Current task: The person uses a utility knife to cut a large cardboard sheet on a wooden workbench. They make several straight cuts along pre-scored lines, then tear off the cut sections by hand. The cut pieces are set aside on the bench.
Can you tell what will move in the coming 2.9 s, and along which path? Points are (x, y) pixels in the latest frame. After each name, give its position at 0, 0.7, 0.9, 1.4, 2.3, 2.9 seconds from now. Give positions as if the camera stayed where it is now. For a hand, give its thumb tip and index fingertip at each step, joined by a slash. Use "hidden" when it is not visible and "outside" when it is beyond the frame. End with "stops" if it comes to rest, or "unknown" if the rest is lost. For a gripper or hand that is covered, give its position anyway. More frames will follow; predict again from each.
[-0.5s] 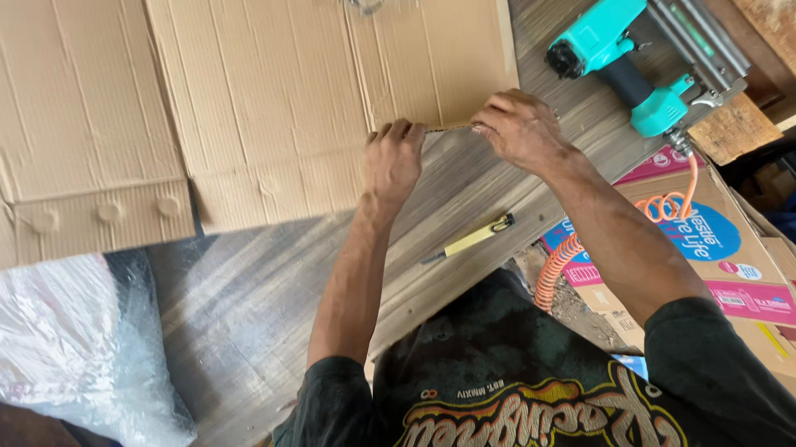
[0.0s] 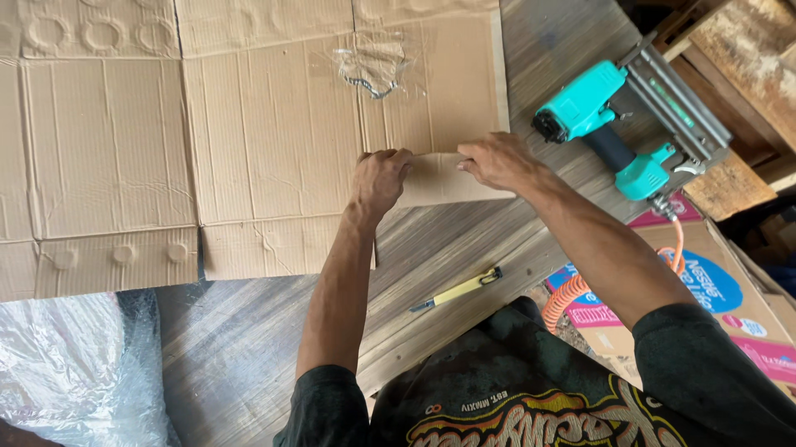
left hand: (407, 167)/(407, 164) (411, 162)/(407, 160) (408, 169)/(407, 163) (383, 174)/(390, 172) (415, 198)/(384, 173) (409, 197)/(380, 189)
right hand: (461, 162)/(473, 163) (450, 160)/(450, 160) (454, 165)/(443, 157) (452, 168)/(456, 167) (443, 189)/(447, 165) (441, 192)/(453, 176)

